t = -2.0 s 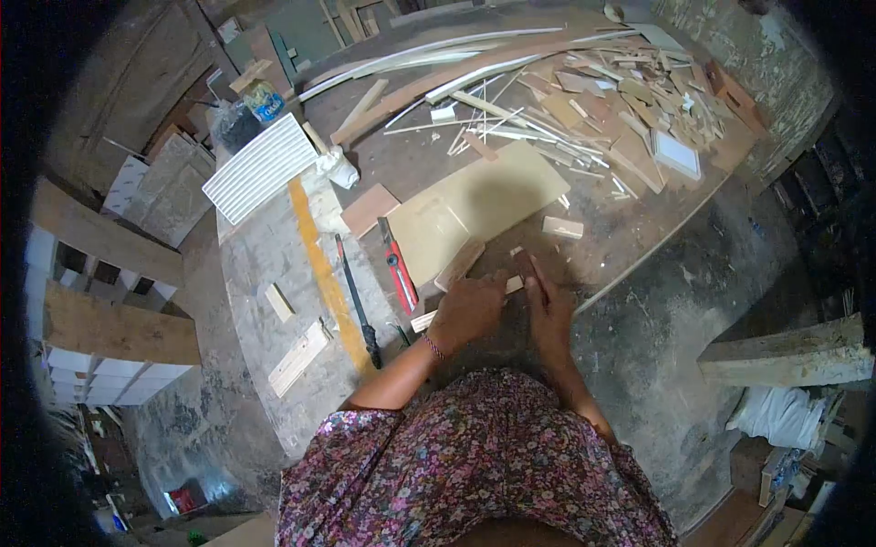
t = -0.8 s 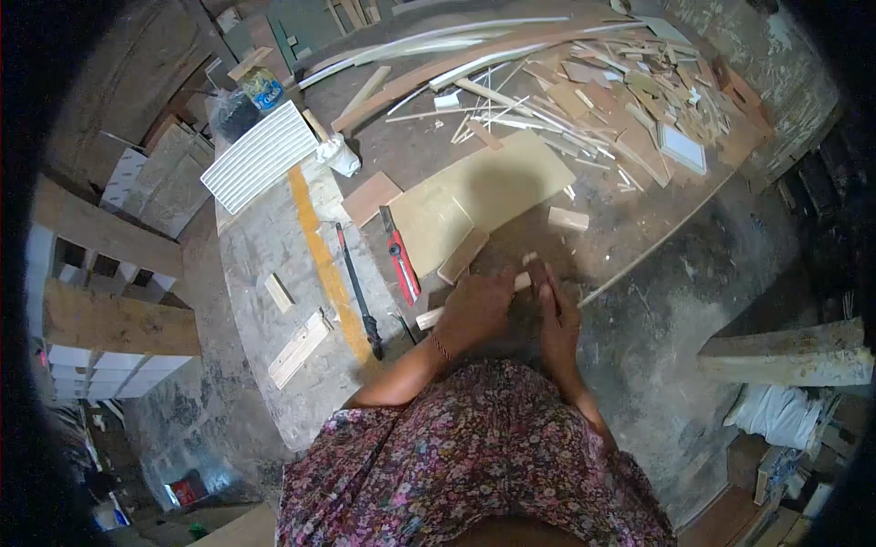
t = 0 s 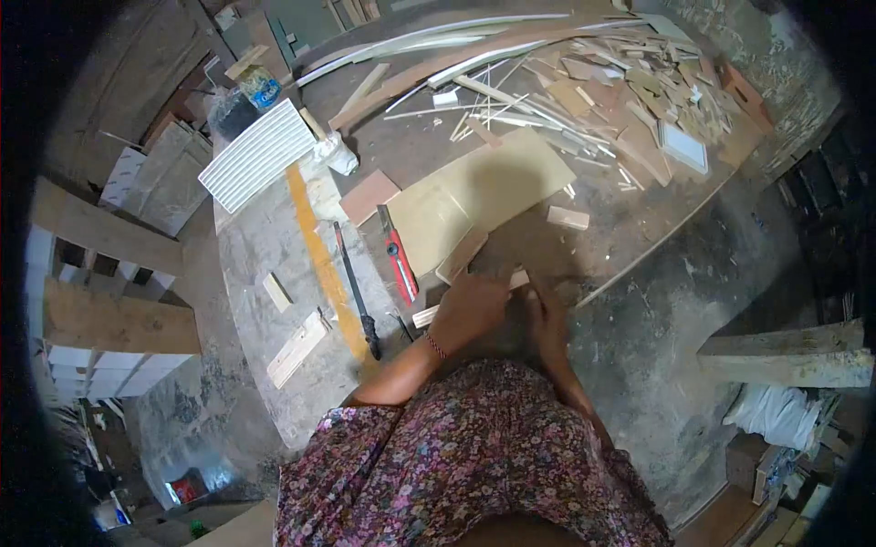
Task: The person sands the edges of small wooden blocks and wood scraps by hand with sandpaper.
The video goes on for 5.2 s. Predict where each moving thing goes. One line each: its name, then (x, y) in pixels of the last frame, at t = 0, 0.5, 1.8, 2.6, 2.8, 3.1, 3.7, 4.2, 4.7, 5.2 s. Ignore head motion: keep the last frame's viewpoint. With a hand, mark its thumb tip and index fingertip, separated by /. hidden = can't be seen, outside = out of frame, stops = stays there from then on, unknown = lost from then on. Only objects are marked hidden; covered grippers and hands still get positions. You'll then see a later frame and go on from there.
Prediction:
square plywood board: (471, 302) (470, 303) (485, 311) (464, 329) (468, 324) (464, 329) (489, 329) (498, 316) (493, 281) (482, 283)
reddish sandpaper block: (530, 291) (537, 283) (562, 203) (567, 202) (567, 202) (567, 202) (567, 202) (557, 202) (556, 197) (495, 255)
short plywood block: (461, 254) (461, 254) (461, 254) (495, 285) (505, 284) (507, 289) (501, 283) (522, 265) (522, 265) hidden
left hand: (501, 294)/(500, 271) (500, 298)/(495, 278) (528, 325)/(525, 294) (498, 328)/(487, 293) (507, 328)/(499, 295) (508, 332)/(501, 299) (475, 300)/(454, 291) (493, 298)/(481, 294) (497, 294)/(474, 290) (497, 289)/(473, 282)
right hand: (534, 295)/(527, 278) (541, 288)/(537, 271) (505, 227)/(506, 207) (513, 306)/(513, 289) (521, 317)/(512, 290) (520, 320)/(507, 286) (531, 298)/(509, 280) (547, 230)/(545, 202) (553, 203)/(558, 182) (503, 268)/(487, 243)

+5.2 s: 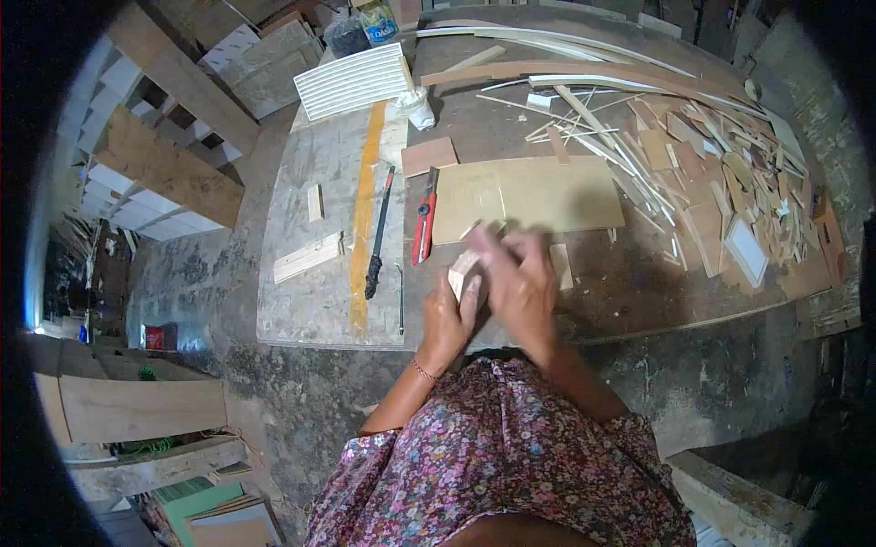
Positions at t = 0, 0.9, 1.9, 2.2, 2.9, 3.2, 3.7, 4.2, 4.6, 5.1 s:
square plywood board: (468, 267) (475, 264) (455, 271) (456, 271) (470, 269) (466, 278) (479, 270) (464, 268) (462, 270) (449, 281)
reddish sandpaper block: (485, 245) (496, 220) (454, 260) (465, 246) (492, 218) (470, 249) (498, 220) (482, 226) (484, 221) (448, 261)
left hand: (478, 279)/(461, 263) (475, 283)/(454, 257) (465, 280)/(443, 262) (470, 275)/(447, 256) (472, 284)/(449, 271) (478, 287)/(458, 275) (478, 289)/(458, 275) (470, 277)/(449, 263) (464, 282)/(445, 268) (464, 283)/(441, 263)
right hand: (491, 261)/(483, 231) (505, 238)/(493, 215) (471, 277)/(457, 259) (479, 265)/(464, 242) (503, 228)/(491, 211) (492, 265)/(471, 251) (505, 226)/(491, 210) (488, 244)/(477, 227) (493, 245)/(479, 219) (466, 278)/(451, 255)

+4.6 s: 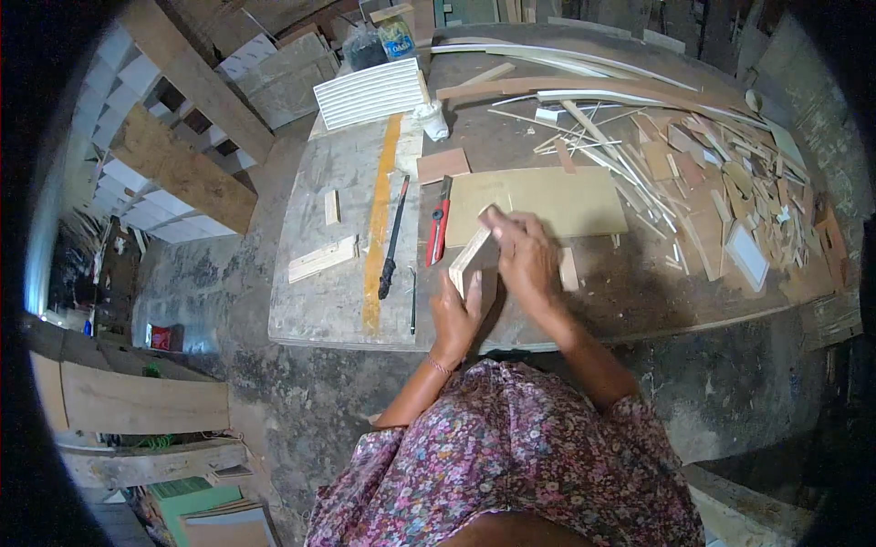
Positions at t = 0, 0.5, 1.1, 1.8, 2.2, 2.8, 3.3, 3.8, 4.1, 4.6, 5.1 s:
square plywood board: (475, 263) (462, 273) (471, 265) (473, 289) (458, 306) (351, 324) (328, 272) (292, 249) (330, 275) (342, 278) (337, 286)
reddish sandpaper block: (495, 220) (462, 254) (490, 226) (555, 219) (567, 235) stops
short plywood block: hidden hidden hidden (523, 267) (506, 264) (377, 256) (343, 251) (337, 233) (346, 231) (329, 252) (327, 254)
left hand: (476, 273)/(458, 261) (477, 275)/(455, 256) (475, 279)/(457, 267) (458, 278)/(446, 263) (425, 286)/(424, 278) (313, 306)/(322, 306) (292, 253)/(304, 254) (269, 246)/(264, 233) (327, 276)/(322, 256) (328, 292)/(313, 250) (313, 260)/(306, 240)
right hand: (503, 239)/(490, 215) (479, 265)/(466, 243) (504, 240)/(492, 220) (551, 229)/(550, 215) (516, 280)/(516, 245) (387, 256)/(394, 257) (350, 240)/(361, 243) (348, 228)/(352, 235) (356, 234)/(364, 236) (333, 263)/(346, 259) (337, 272)/(348, 252)

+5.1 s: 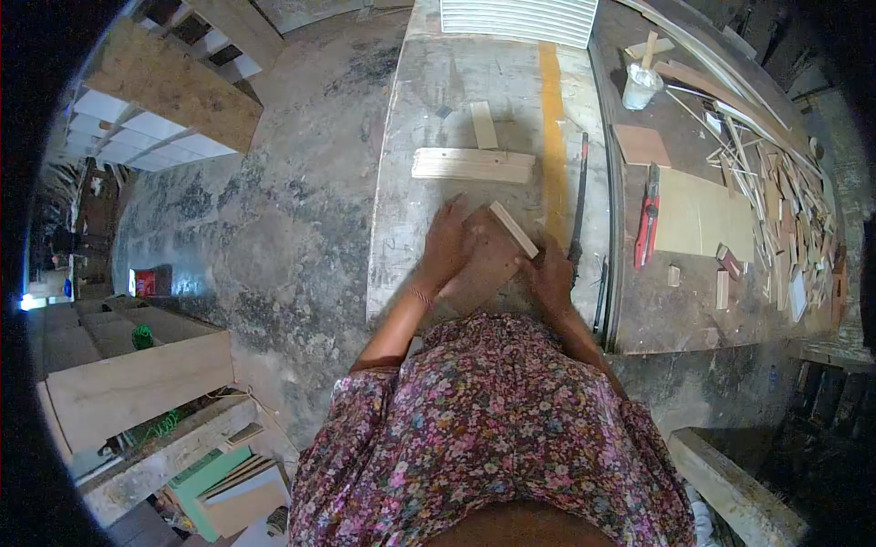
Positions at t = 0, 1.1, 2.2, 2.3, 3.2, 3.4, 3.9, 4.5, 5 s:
short plywood block: (512, 230) (491, 207) stops
short plywood block: (483, 124) (483, 124) (483, 124) (483, 124) (483, 124) (481, 120) (501, 223) (501, 292) (504, 298)
left hand: (484, 233)/(470, 199) (463, 231)/(453, 211) (464, 225)/(452, 217) (464, 225)/(452, 217) (465, 153)/(470, 137) (461, 147)/(460, 133) (456, 212)/(448, 183) (474, 311)/(474, 295) (481, 313)/(480, 289)
right hand: (520, 255)/(540, 230) (520, 214)/(522, 196) (512, 215)/(516, 198) (514, 216)/(516, 198) (492, 145)/(503, 137) (478, 140)/(498, 122) (532, 218)/(528, 210) (525, 288)/(521, 274) (532, 297)/(528, 279)

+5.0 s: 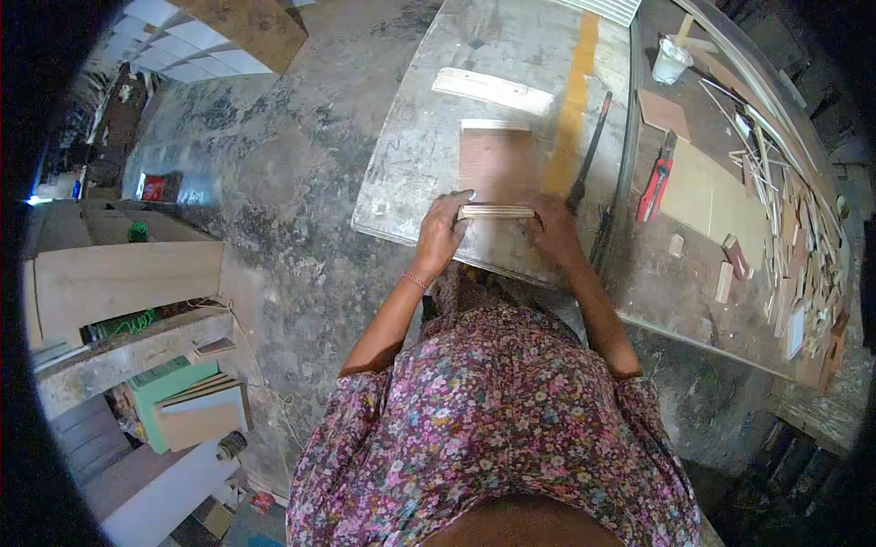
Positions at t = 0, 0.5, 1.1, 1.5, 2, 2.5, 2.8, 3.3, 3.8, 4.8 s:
short plywood block: (495, 213) (498, 214) (498, 206) (496, 151) (496, 136) (502, 134) (500, 135) (501, 134) (497, 136) (498, 182)
left hand: (468, 222)/(472, 193) (466, 224)/(473, 196) (469, 216)/(470, 198) (467, 158)/(463, 145) (470, 142)/(466, 109) (475, 147)/(488, 121) (474, 147)/(494, 125) (473, 143)/(494, 123) (469, 146)/(449, 111) (463, 191)/(461, 178)
right hand: (525, 221)/(524, 201) (524, 224)/(524, 203) (528, 217)/(528, 195) (522, 159)/(530, 144) (525, 141)/(535, 123) (522, 144)/(523, 117) (522, 146)/(523, 118) (524, 147)/(526, 129) (523, 148)/(542, 129) (530, 190)/(532, 175)

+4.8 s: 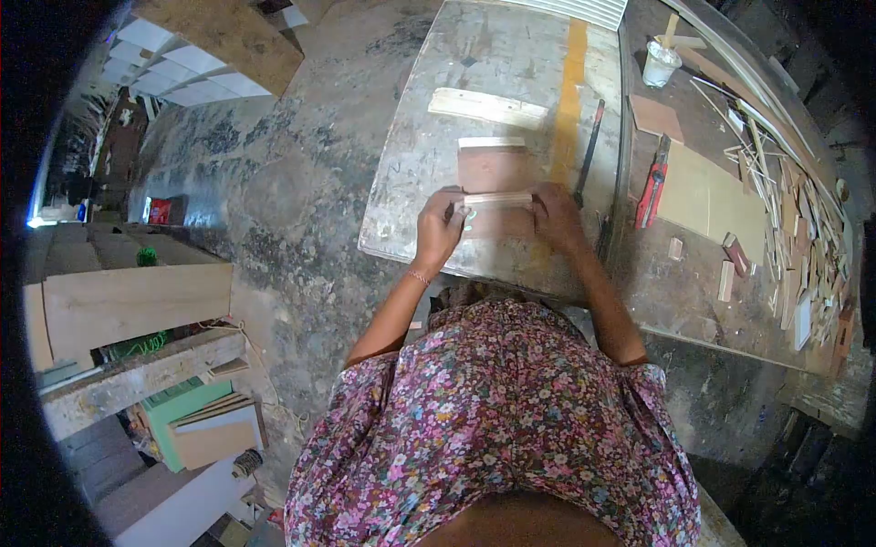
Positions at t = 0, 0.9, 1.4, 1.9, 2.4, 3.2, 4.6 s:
short plywood block: (497, 200) (497, 230) (496, 230) (504, 233) stops
plastic cup of white glue: (660, 64) (660, 64) (660, 64) (660, 64) (660, 64) (660, 64) (625, 55)
flat wooden glue spreader: (669, 31) (669, 31) (669, 31) (669, 31) (669, 31) (669, 31) (646, 49)
left hand: (464, 211)/(460, 199) (469, 245)/(470, 222) (470, 242)/(468, 220) (444, 244)/(450, 217) (499, 169)/(505, 152) (652, 94)/(636, 58) (634, 71)/(608, 26)
right hand: (529, 206)/(530, 191) (528, 242)/(531, 223) (524, 241)/(530, 221) (527, 251)/(538, 226) (543, 188)/(550, 176) (683, 95)/(688, 97) (647, 43)/(645, 47)

